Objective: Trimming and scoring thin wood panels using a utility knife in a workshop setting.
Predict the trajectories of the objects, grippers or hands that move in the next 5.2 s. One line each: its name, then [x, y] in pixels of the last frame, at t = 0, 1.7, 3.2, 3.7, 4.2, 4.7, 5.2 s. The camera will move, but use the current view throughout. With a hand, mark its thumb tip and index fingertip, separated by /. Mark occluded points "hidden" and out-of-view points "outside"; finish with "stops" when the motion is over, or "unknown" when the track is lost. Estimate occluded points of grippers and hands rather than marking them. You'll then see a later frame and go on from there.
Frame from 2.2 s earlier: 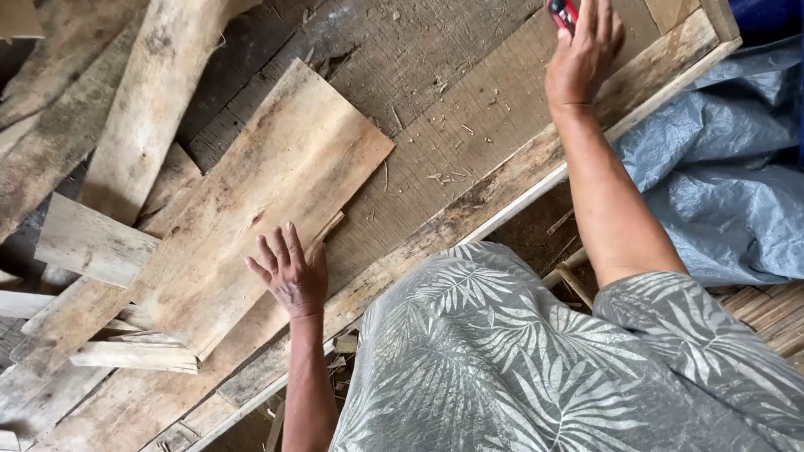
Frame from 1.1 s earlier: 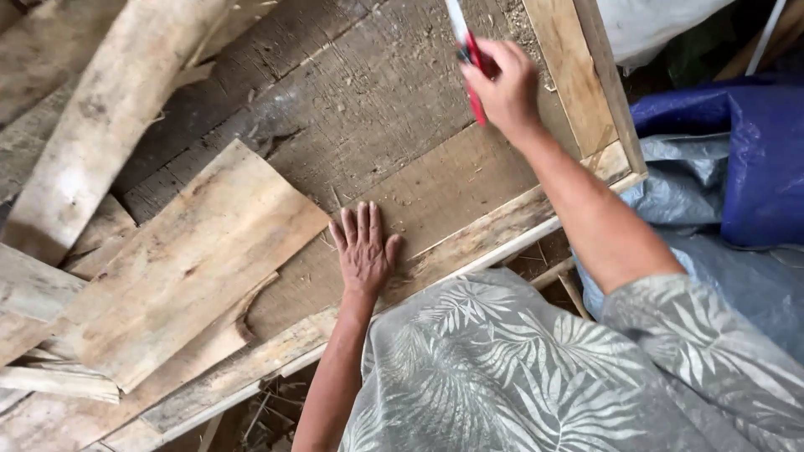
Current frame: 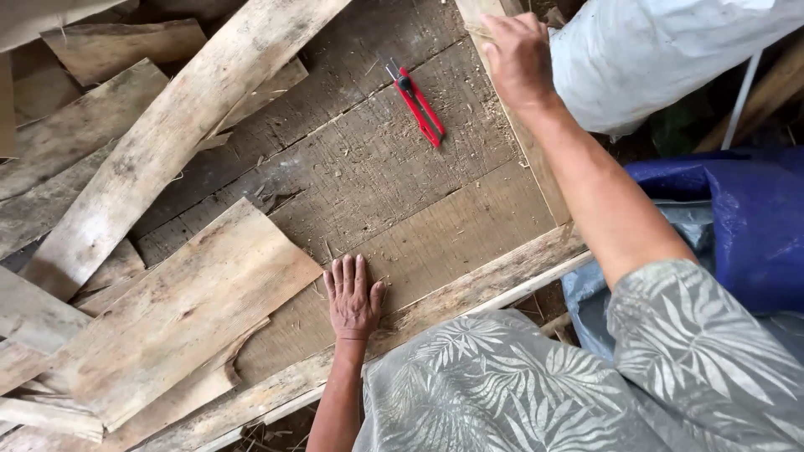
wide rectangular wood panel: [188, 314] [188, 314] [188, 314] [188, 314] [188, 314] [188, 314] [175, 302]
left hand: [381, 283]/[359, 258] [252, 309]/[261, 306] [305, 291]/[287, 283] [360, 306]/[360, 303] [318, 360]/[316, 362] [243, 349]/[253, 339] [185, 364]/[195, 362]
right hand: [484, 46]/[485, 14] [334, 141]/[324, 124] unknown

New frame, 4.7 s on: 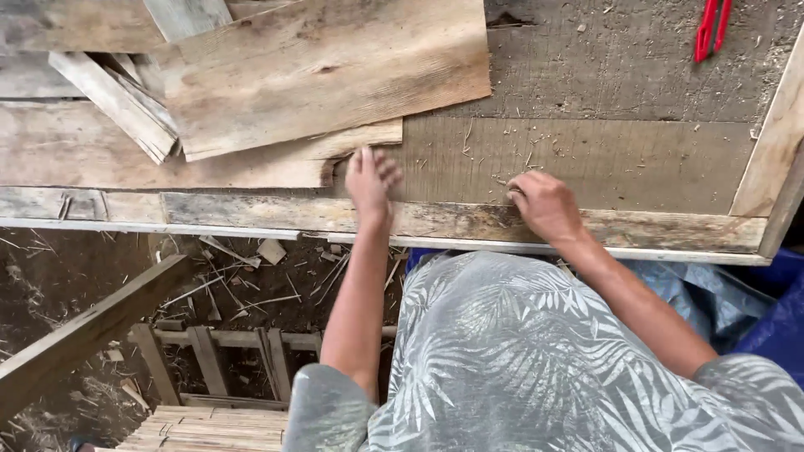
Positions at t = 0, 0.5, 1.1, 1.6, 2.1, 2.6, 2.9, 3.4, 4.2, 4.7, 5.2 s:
red utility knife: [712, 25] [712, 25] [712, 25] [712, 25] [712, 25] outside outside [766, 95] [768, 93] [785, 98] [780, 98]
wide rectangular wood panel: [329, 70] [329, 64] [323, 107] [439, 120] [506, 116] [540, 136] [535, 146] [562, 153] [571, 147] [569, 147] [561, 147]
left hand: [366, 151]/[369, 153] [304, 132]/[308, 138] [290, 143]/[293, 156] [315, 136]/[298, 168] [414, 149]/[416, 143] [455, 171]/[456, 172] [455, 191]/[456, 196] [464, 195]/[464, 199] [486, 160]/[418, 149] [499, 163]/[429, 149] [544, 164]/[490, 127]
right hand: [513, 201]/[511, 195] [567, 241]/[571, 244] [516, 113]/[522, 83] [658, 93]/[656, 90] [721, 39]/[764, 5] outside outside [737, 120]/[766, 94] [736, 118]/[777, 109] [750, 116]/[780, 107] [741, 121]/[768, 109]

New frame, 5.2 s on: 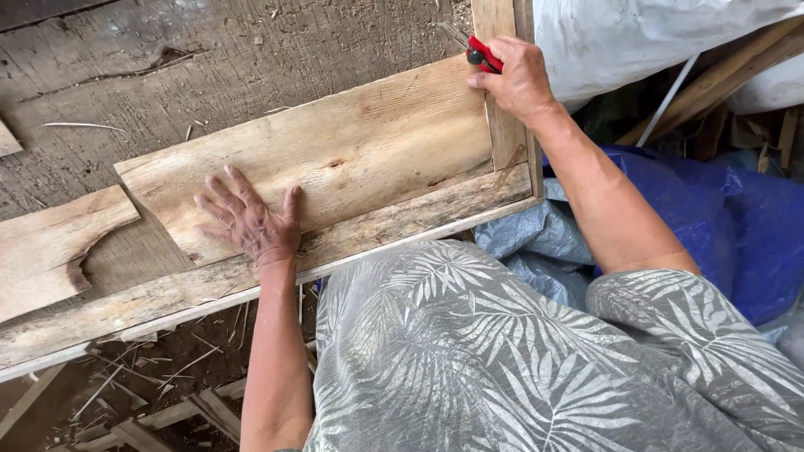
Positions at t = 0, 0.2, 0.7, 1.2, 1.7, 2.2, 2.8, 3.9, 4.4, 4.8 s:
red utility knife: [482, 54] [484, 51] [522, 49] [506, 85] [505, 85] [501, 96] [503, 126] [489, 127] [488, 131] [482, 130]
wide rectangular wood panel: [317, 159] [318, 159] [318, 159] [318, 159] [318, 159] [318, 159] [318, 159] [350, 156] stops
left hand: [298, 188]/[227, 168] [314, 184]/[270, 156] [483, 139]/[468, 71] [482, 134]/[470, 72] [487, 136]/[471, 72] [488, 136]/[472, 72] [486, 137]/[472, 73] [312, 178]/[246, 142] [307, 179]/[261, 147] [356, 169]/[313, 129]
right hand: [465, 83]/[479, 66] [468, 81]/[481, 67] [514, 70]/[505, 52] [504, 112]/[507, 72] [504, 110]/[512, 68] [502, 122]/[510, 82] [504, 155]/[512, 118] [476, 145]/[495, 114] [468, 148]/[496, 122] [453, 152]/[488, 123]

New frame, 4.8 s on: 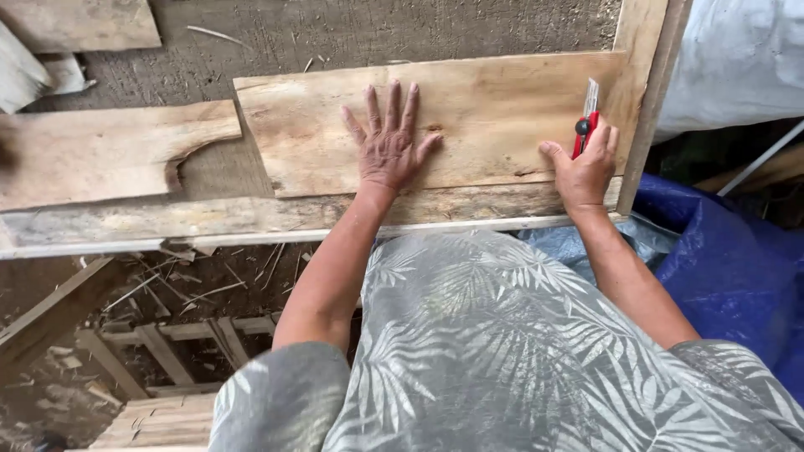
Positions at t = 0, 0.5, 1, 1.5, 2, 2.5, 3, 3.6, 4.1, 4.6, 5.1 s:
red utility knife: [585, 128] [578, 126] [580, 122] [580, 122] [579, 121] [573, 125] [574, 123] [586, 118] [575, 128] [569, 128] [569, 136]
wide rectangular wood panel: [433, 126] [451, 123] [454, 114] [454, 117] [450, 115] [443, 127] [443, 122] [443, 117] [442, 122] [430, 123] [415, 125]
left hand: [445, 139]/[417, 89] [441, 133]/[415, 84] [437, 137]/[410, 87] [433, 129]/[399, 78] [436, 131]/[403, 80] [383, 133]/[323, 94] [368, 121]/[318, 76] [367, 124]/[316, 78] [363, 124]/[314, 80] [352, 127]/[295, 87] [365, 126]/[313, 86]
right hand: [543, 145]/[590, 124] [547, 143]/[594, 97] [548, 142]/[595, 99] [545, 139]/[592, 95] [548, 141]/[594, 97] [546, 141]/[589, 98] [543, 141]/[583, 100] [549, 125]/[580, 104] [544, 142]/[586, 101] [541, 144]/[581, 102] [541, 149]/[581, 109]

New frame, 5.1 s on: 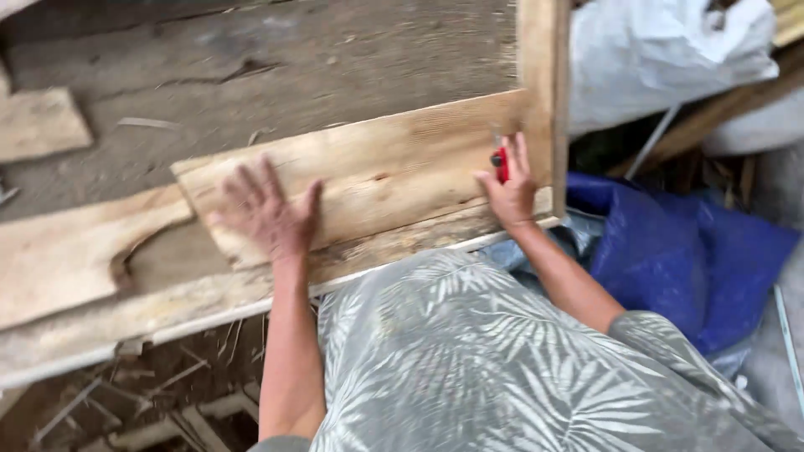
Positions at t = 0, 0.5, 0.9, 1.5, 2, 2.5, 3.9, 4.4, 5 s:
red utility knife: [501, 162] [494, 162] [499, 168] [501, 162] [497, 168] [484, 185] [508, 186] [513, 178] [501, 142]
wide rectangular wood panel: [367, 173] [362, 171] [394, 171] [393, 168] [362, 177] [365, 167] [387, 167] [384, 170] [374, 166]
left hand: [321, 183]/[265, 156] [295, 178]/[221, 165] [308, 177]/[231, 163] [337, 175]/[280, 151] [412, 175]/[382, 125] [452, 168]/[431, 114] [451, 128]/[420, 108] [452, 125]/[429, 101] [452, 130]/[443, 101]
right hand: [480, 176]/[506, 139] [476, 175]/[501, 139] [491, 176]/[501, 149] [485, 173]/[502, 146] [483, 181]/[501, 148] [484, 195]/[488, 167] [503, 195]/[513, 178] [505, 185]/[516, 166] [496, 153]/[510, 124]

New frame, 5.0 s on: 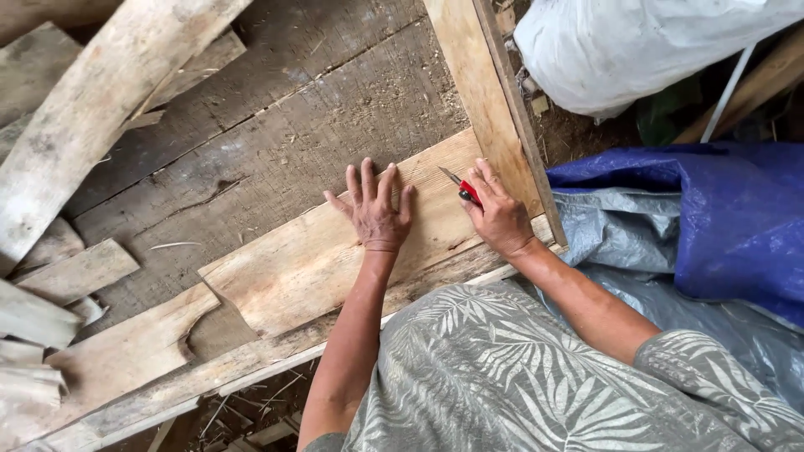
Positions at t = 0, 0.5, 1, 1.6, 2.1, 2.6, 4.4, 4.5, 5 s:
red utility knife: [467, 192] [473, 194] [478, 183] [476, 186] [480, 184] [485, 131] hidden outside [283, 51]
long speckled wood strip: [113, 94] [113, 94] [113, 94] [113, 94] [113, 94] [98, 34] outside outside outside
narrow orange-tan wood strip: hidden hidden hidden outside outside outside hidden outside [251, 1]
left hand: [414, 190]/[396, 167] [381, 236]/[330, 206] [369, 233]/[315, 206] [340, 241]/[297, 221] [183, 116]/[207, 108] [96, 101]/[107, 100] outside outside outside
right hand: [465, 203]/[472, 173] [470, 206]/[474, 176] [466, 201]/[475, 172] [461, 200]/[474, 174] [471, 199]/[474, 174] [468, 147]/[480, 138] outside outside [282, 31]/[268, 26]

